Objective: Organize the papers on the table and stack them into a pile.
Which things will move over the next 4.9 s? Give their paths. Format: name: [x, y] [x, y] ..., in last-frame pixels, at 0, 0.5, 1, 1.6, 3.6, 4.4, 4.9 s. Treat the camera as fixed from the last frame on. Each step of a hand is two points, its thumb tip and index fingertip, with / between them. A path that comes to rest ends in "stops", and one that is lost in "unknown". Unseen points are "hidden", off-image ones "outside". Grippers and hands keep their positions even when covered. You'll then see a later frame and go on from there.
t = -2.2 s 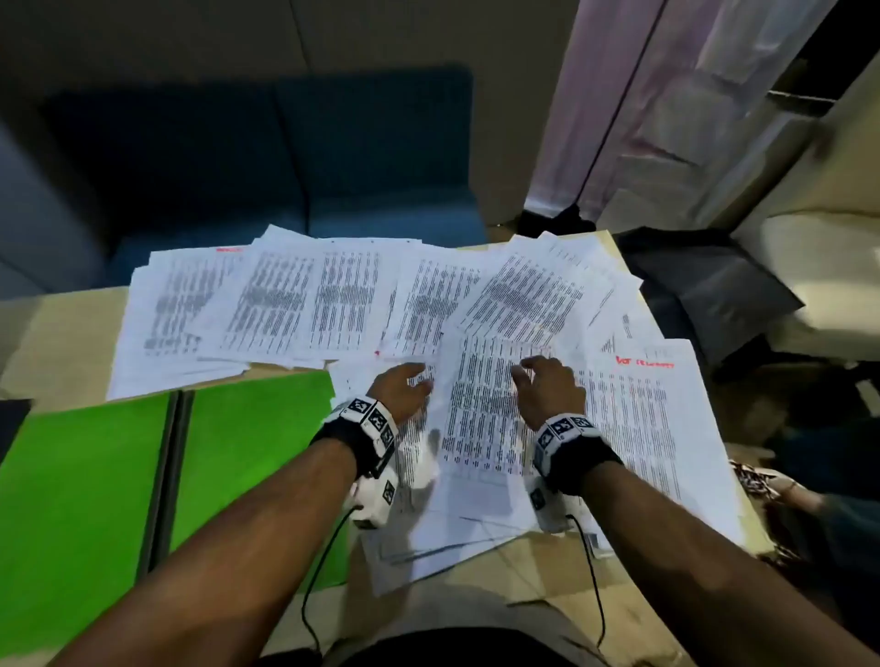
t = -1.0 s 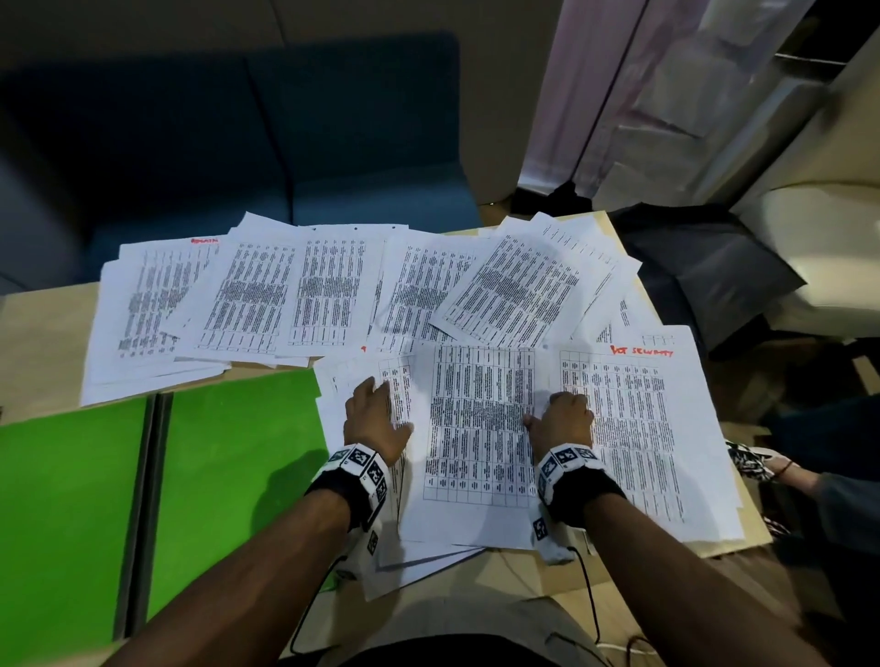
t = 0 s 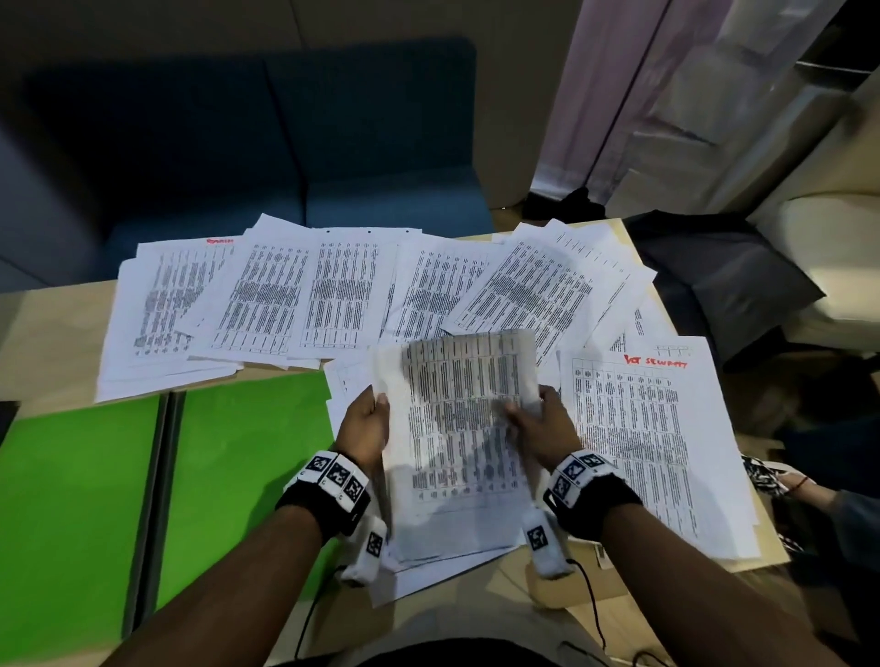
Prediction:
stack of printed papers: [458, 437] [453, 428] [450, 427] [450, 426] [433, 429] stops
printed sheets with red heading: [646, 443] [646, 443] [641, 445] [659, 431] [430, 409] stops
printed table sheets: [528, 294] [528, 294] [528, 294] [528, 294] [528, 294] [531, 309] [533, 317]
left hand: [383, 394]/[397, 392] [404, 401]/[395, 387] [397, 410]/[386, 398] [397, 410]/[384, 399] [392, 381]/[375, 387] [391, 401]/[374, 401] [394, 401]/[367, 394]
right hand: [507, 402]/[523, 394] [509, 395]/[518, 381] [665, 435]/[730, 437] [719, 409]/[727, 409] [475, 384]/[488, 368] unknown

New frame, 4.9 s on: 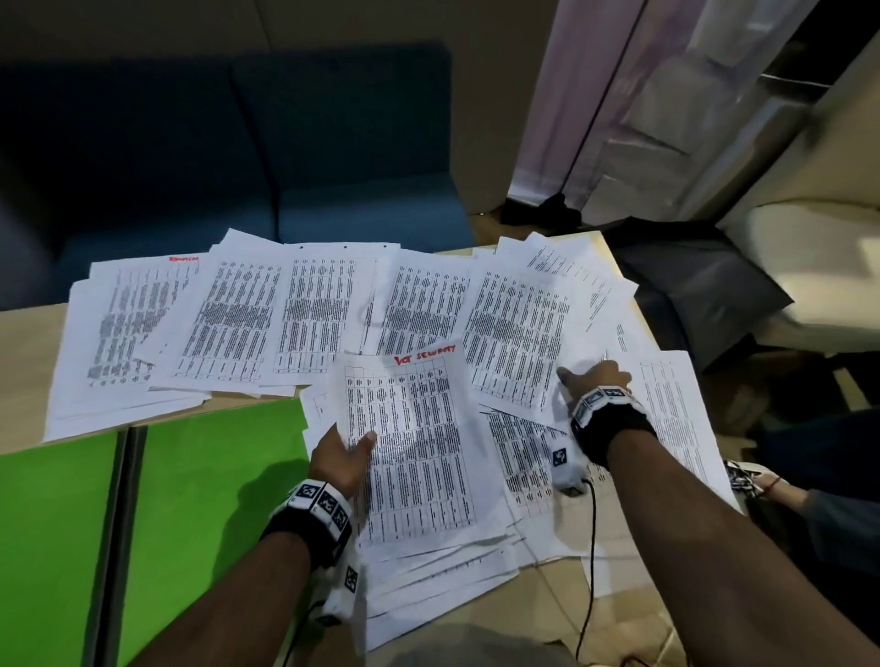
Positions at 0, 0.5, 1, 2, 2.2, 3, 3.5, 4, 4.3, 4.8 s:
printed table sheets: [517, 336] [525, 388] [552, 402] [534, 438] [532, 438] [637, 327] [430, 425] [404, 430] stops
printed table sheets: [424, 311] [424, 311] [424, 311] [424, 311] [424, 311] [424, 311] [424, 311] [424, 311] [428, 310] [495, 280]
left hand: [375, 430]/[346, 421] [375, 432]/[342, 422] [375, 432]/[339, 422] [374, 433]/[342, 421] [374, 435]/[343, 423] [372, 433]/[339, 422] [349, 419]/[354, 423] [362, 432]/[341, 411] [358, 435]/[335, 416] [354, 432]/[338, 416]
right hand: [558, 366]/[604, 372] [584, 422]/[607, 386] [617, 450]/[612, 409] [566, 454]/[606, 416] [568, 446]/[605, 414] [683, 321]/[710, 313] [501, 386]/[498, 392] [473, 363]/[503, 359] [455, 362]/[500, 354] [554, 323]/[557, 317]

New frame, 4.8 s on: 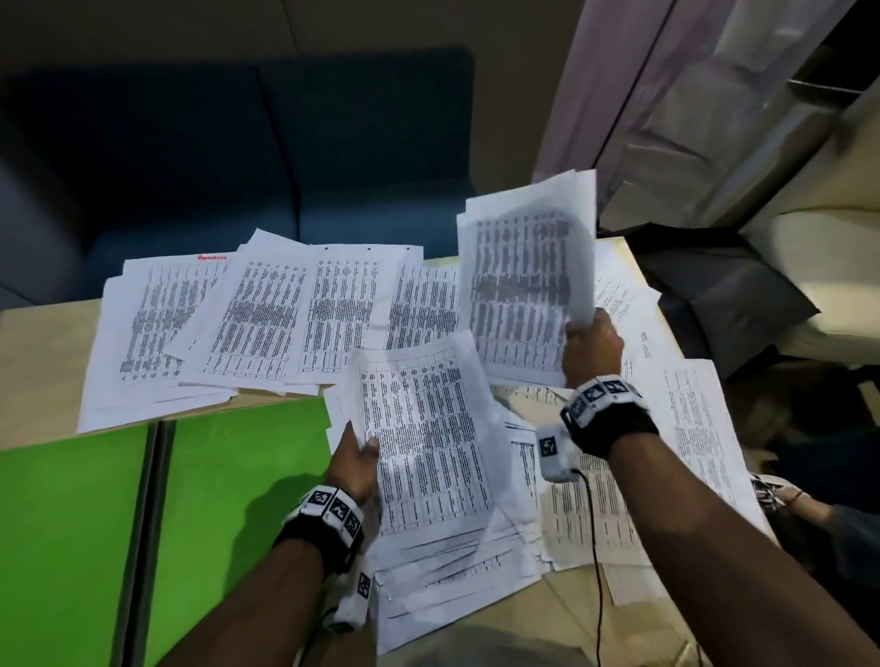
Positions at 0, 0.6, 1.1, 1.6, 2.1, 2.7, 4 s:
printed table sheets: [525, 285] [453, 429] [431, 443] [428, 442] [429, 443] hidden hidden
printed table sheets: [622, 303] [622, 303] [574, 317] [567, 311] [579, 337] [455, 481] [457, 451]
left hand: [376, 433]/[360, 415] [384, 411]/[365, 405] [393, 438]/[367, 412] [389, 431]/[367, 410] [389, 430]/[366, 411] [401, 419]/[381, 403] [381, 439]/[354, 425]
right hand: [580, 328]/[583, 323] [512, 443]/[520, 423] [568, 357]/[612, 366] [594, 368]/[611, 363] [617, 386]/[622, 374] [524, 468]/[516, 418] [590, 376]/[591, 374]

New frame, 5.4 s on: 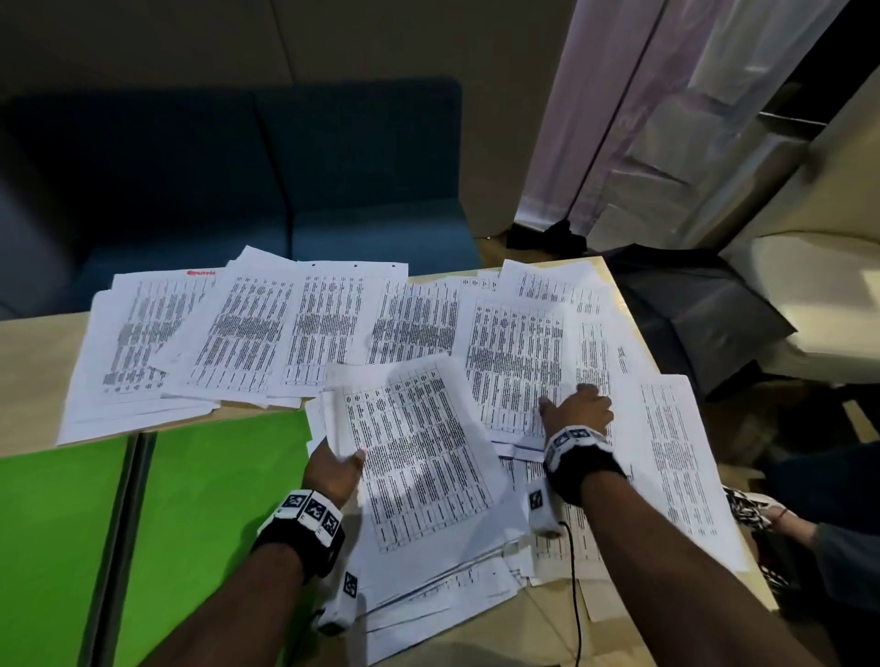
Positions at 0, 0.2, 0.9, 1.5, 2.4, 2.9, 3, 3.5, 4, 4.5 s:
printed table sheets: [516, 366] [517, 365] [549, 388] [546, 387] [539, 361] [413, 455] [410, 460] [401, 455] [400, 464] [400, 466]
sheets headed Task List: hidden hidden hidden hidden [576, 501] [576, 501] [576, 501] [576, 501] [583, 480] [600, 495]
left hand: [364, 449]/[327, 448] [361, 451]/[336, 451] [364, 451]/[337, 452] [364, 451]/[326, 450] [362, 450]/[324, 451] [378, 435]/[344, 449] [375, 452]/[338, 451] [368, 448]/[337, 430] [361, 464]/[321, 456] [356, 465]/[311, 450]
right hand: [539, 399]/[580, 392] [537, 400]/[592, 391] [595, 404]/[610, 412] [570, 418]/[617, 398] [593, 374]/[595, 366] [466, 447]/[474, 437] [459, 453]/[470, 431] [450, 436]/[473, 401] [569, 429]/[605, 420] [609, 459]/[653, 449]

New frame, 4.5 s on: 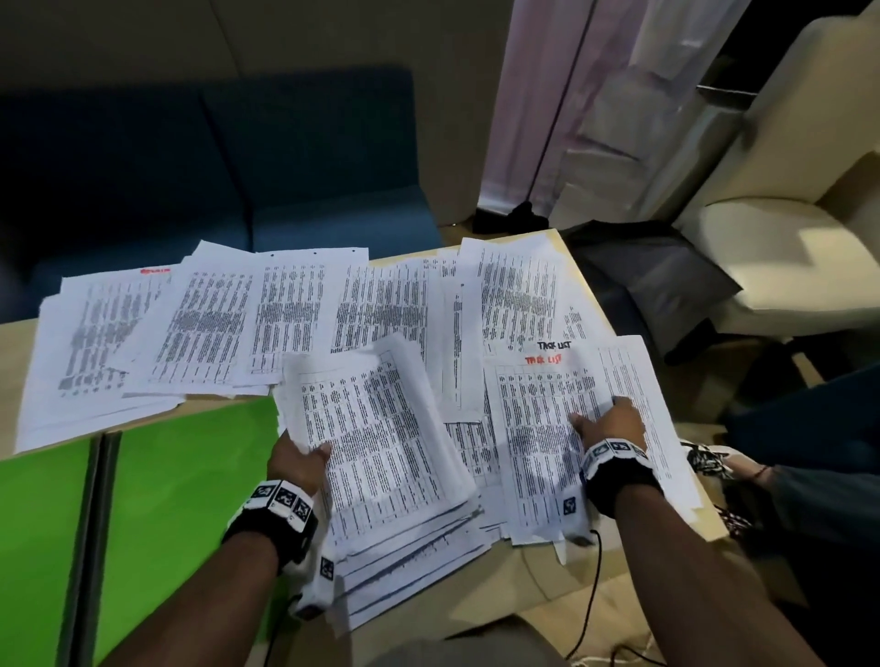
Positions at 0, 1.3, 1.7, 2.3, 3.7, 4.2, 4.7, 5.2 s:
sheets headed Task List: [553, 437] [520, 300] [386, 407] [343, 417] [338, 412] [340, 415] [339, 423] hidden
printed table sheets: [381, 314] [381, 314] [381, 314] [381, 314] [472, 308] [484, 305] [458, 292] [359, 403]
left hand: [328, 444]/[282, 435] [330, 445]/[301, 439] [313, 446]/[305, 445] [331, 437]/[287, 438] [333, 437]/[287, 445] [331, 439]/[294, 462] [328, 439]/[284, 450] [338, 428]/[294, 423]
right hand: [572, 416]/[612, 403] [549, 286]/[554, 273] [437, 365]/[454, 349] [436, 364]/[460, 348] [538, 334]/[539, 334] [539, 342]/[552, 327] [522, 324]/[535, 298] [428, 427]/[425, 386]

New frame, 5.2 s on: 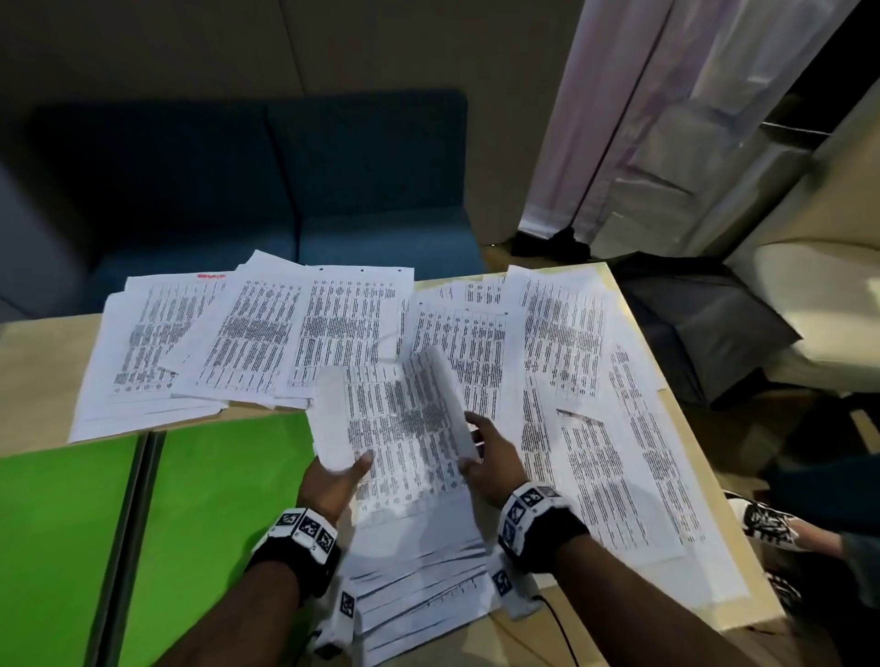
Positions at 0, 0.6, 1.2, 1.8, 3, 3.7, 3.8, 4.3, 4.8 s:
hole-punched printed sheets: [465, 351] [464, 357] [512, 424] [513, 418] [483, 318] [406, 435] [402, 444] [404, 462] [402, 464]
left hand: [373, 451]/[329, 440] [369, 460]/[316, 437] [370, 460]/[310, 453] [371, 460]/[306, 444] [365, 457]/[321, 454] [341, 429]/[341, 461] [358, 450]/[345, 464] [367, 449]/[328, 469] [359, 442]/[322, 449]
right hand: [463, 459]/[464, 416] [494, 385]/[522, 375] [563, 437]/[565, 435] [556, 410]/[570, 417] [563, 298]/[553, 280] [450, 431]/[477, 386] [444, 441]/[474, 385] [509, 397]/[528, 380] [577, 404]/[631, 398]

